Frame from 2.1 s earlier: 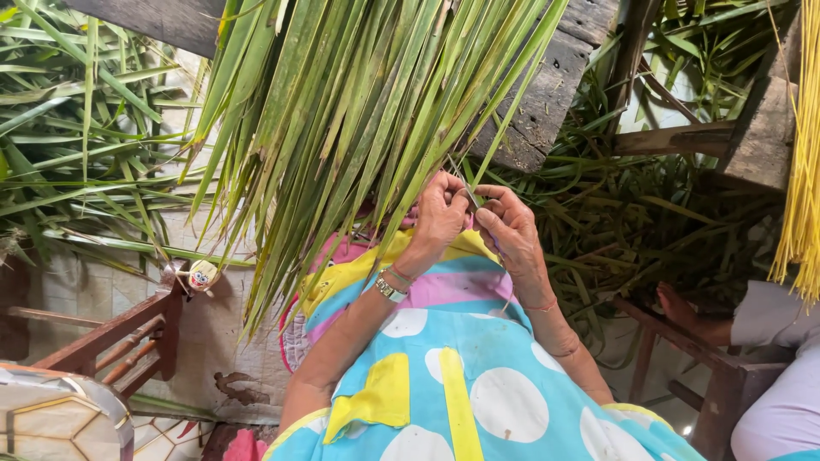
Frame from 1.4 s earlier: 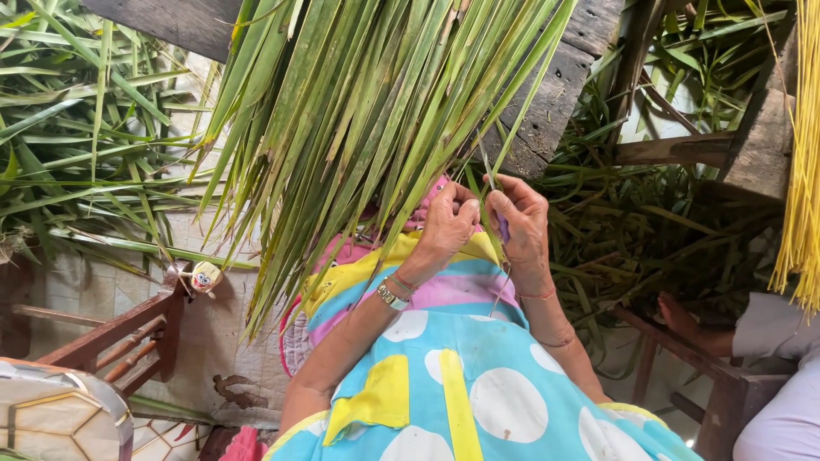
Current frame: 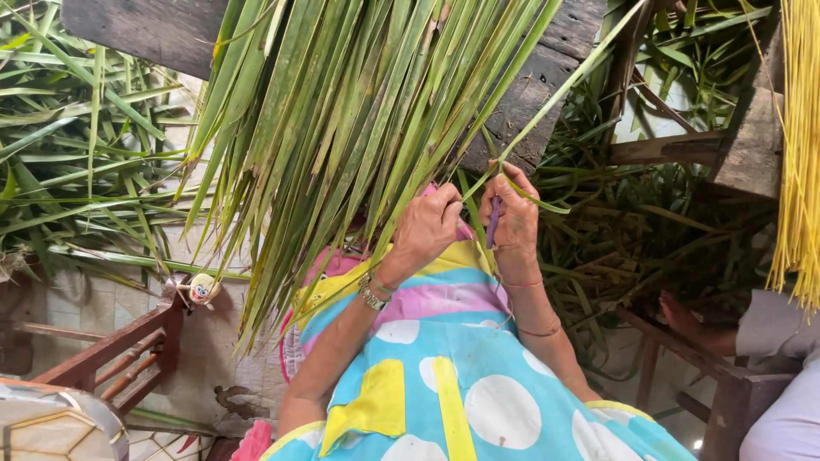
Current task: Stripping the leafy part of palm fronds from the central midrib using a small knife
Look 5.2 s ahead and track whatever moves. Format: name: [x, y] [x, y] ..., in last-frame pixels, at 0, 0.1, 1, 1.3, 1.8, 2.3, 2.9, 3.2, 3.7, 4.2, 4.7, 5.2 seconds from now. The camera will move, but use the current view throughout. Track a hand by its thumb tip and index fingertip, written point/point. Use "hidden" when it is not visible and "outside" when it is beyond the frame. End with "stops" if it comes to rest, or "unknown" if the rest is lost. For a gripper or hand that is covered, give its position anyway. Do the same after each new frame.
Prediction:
small knife with purple handle: [496, 195] [504, 193] [534, 181] [543, 178] [584, 176] [475, 216] [483, 210] [453, 222] [455, 218] [459, 209] [468, 204] [501, 181]
palm leaflet with thin yellow midrib: [551, 105] [563, 110] [444, 221] [412, 231] [332, 246] [581, 114] [534, 146] [552, 116] [540, 109] [541, 103] [540, 103] [526, 127]
left hand: [455, 204]/[458, 212] [453, 215]/[451, 218] [391, 256]/[396, 268] [354, 268]/[356, 278] [292, 277]/[297, 287] [436, 218]/[441, 218] [420, 229]/[432, 226] [439, 212]/[446, 215] [448, 208]/[450, 214] [452, 211]/[457, 214] [454, 215]/[458, 215] [434, 240]/[439, 245]
right hand: [500, 175]/[497, 162] [510, 170]/[505, 158] [545, 156]/[536, 147] [559, 151]/[551, 143] [605, 149]/[600, 141] [468, 206]/[460, 182] [477, 204]/[472, 180] [456, 235]/[453, 200] [455, 230]/[456, 201] [460, 224]/[465, 197] [467, 212]/[472, 186] [500, 174]/[501, 152]

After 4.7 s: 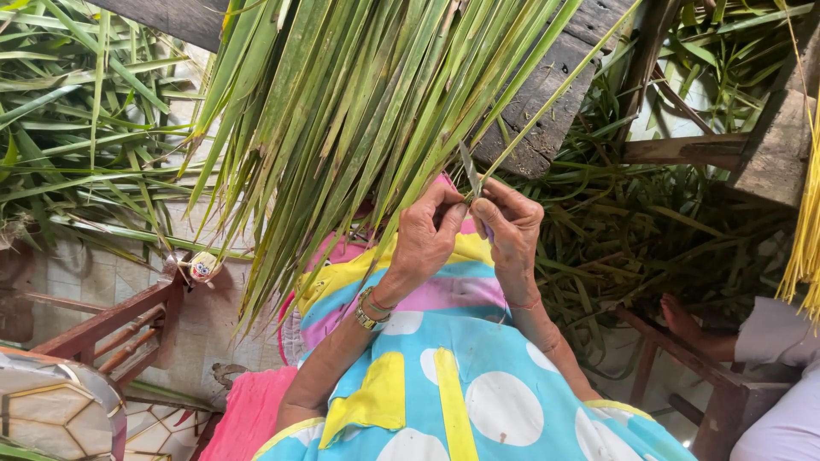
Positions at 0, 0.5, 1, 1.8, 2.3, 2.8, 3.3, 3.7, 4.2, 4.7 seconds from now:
small knife with purple handle: [478, 195] [512, 173] [527, 173] [491, 190] [502, 187] [504, 182] [524, 170] [528, 166] [531, 161] [551, 152]
palm leaflet with thin yellow midrib: [559, 93] [542, 118] [546, 131] [542, 114] [528, 136] [515, 154] [517, 164] [517, 164] [518, 161] [522, 170]
left hand: [464, 206]/[467, 206] [441, 230]/[446, 235] [404, 261]/[407, 262] [453, 211]/[457, 220] [441, 232]/[445, 243] [429, 249]/[431, 259] [422, 261]/[428, 271] [414, 268]/[419, 277] [418, 277]/[423, 286] [413, 284]/[416, 293]
right hand: [476, 203]/[483, 177] [512, 166]/[513, 144] [534, 149]/[529, 137] [491, 183]/[487, 169] [506, 175]/[499, 165] [507, 173]/[499, 164] [529, 160]/[521, 152] [534, 154]/[524, 147] [535, 151]/[528, 142] [562, 133]/[553, 126]

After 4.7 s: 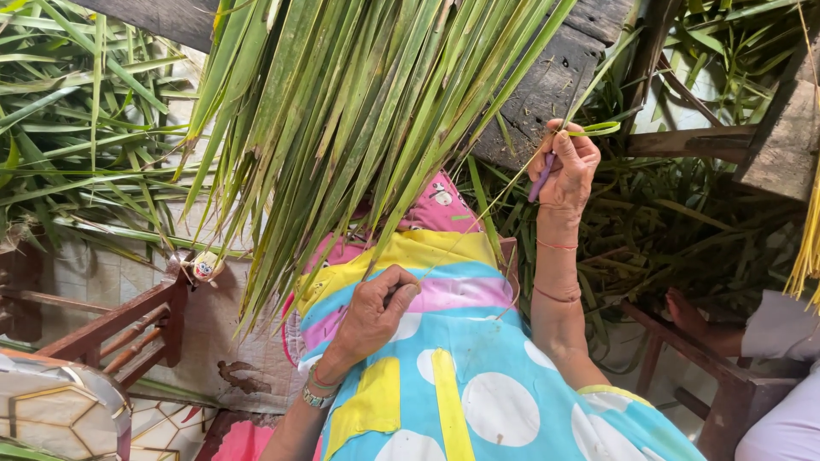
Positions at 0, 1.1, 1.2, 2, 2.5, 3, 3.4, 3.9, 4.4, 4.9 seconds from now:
small knife with purple handle: [552, 151] [601, 141] [586, 151] [483, 193] [490, 184] [478, 193] [590, 164] [497, 198] [550, 188] [478, 208]
palm leaflet with thin yellow midrib: [523, 170] hidden hidden [351, 212] [384, 227] [401, 235] [402, 241] [409, 254] stops
left hand: [413, 286]/[417, 295] [301, 254]/[311, 257] [249, 239]/[245, 238] [329, 219]/[331, 217] [423, 210]/[427, 208] [441, 213]/[449, 220] [433, 222]/[441, 228] [459, 213]/[467, 220] [445, 226]/[451, 235] [452, 216]/[458, 223]
right hand: [564, 132]/[554, 125] [625, 110]/[608, 104] [603, 122]/[590, 119] [487, 165]/[474, 154] [487, 175]/[481, 160] [475, 201]/[472, 178] [600, 140]/[595, 128] [492, 200]/[487, 187] [554, 159]/[552, 148] [479, 214]/[478, 188]

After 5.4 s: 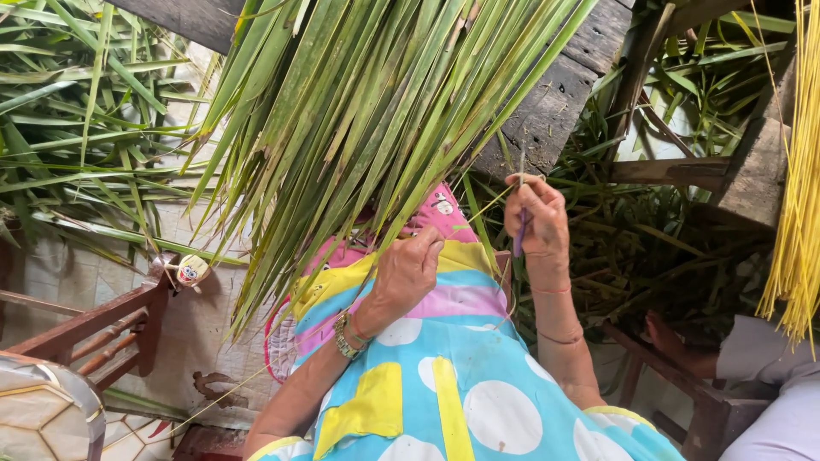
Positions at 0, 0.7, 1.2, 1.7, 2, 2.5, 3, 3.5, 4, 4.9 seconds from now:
small knife with purple handle: [521, 202] [550, 209] [541, 207] [550, 198] [547, 181] [541, 143] [531, 206] [563, 161] [797, 141] [548, 208]
palm leaflet with thin yellow midrib: [378, 288] [25, 200] [61, 186] hidden hidden hidden hidden hidden hidden hidden
broad green palm leaflet: hidden hidden hidden hidden hidden [597, 4] [549, 99] [419, 233] outside [548, 61]
left hand: [439, 244]/[441, 250] [12, 211]/[35, 199] [100, 192]/[99, 188] [199, 210]/[188, 198] [160, 213]/[150, 202] [195, 204]/[184, 184] [497, 165]/[537, 128] [509, 208]/[523, 187] [563, 187]/[567, 112] [466, 161]/[472, 164]
right hand: [522, 185]/[513, 178] [554, 181]/[550, 172] [540, 186]/[537, 182] [548, 173]/[548, 170] [546, 137]/[545, 143] [527, 108]/[522, 114] [500, 225]/[504, 230] [536, 145]/[548, 122] outside/[807, 116] [526, 208]/[532, 188]

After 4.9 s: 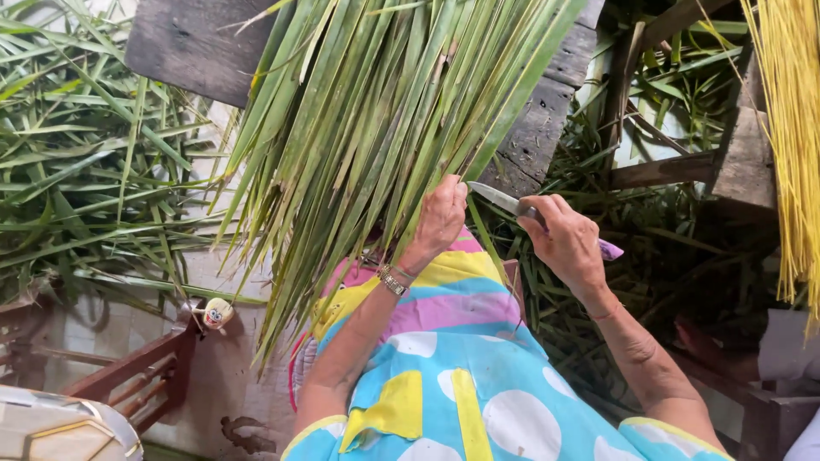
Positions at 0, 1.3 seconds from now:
small knife with purple handle: [538, 216] [506, 199]
broad green palm leaflet: [523, 87] [504, 102]
right hand: [518, 219]/[521, 200] [489, 198]/[491, 185]

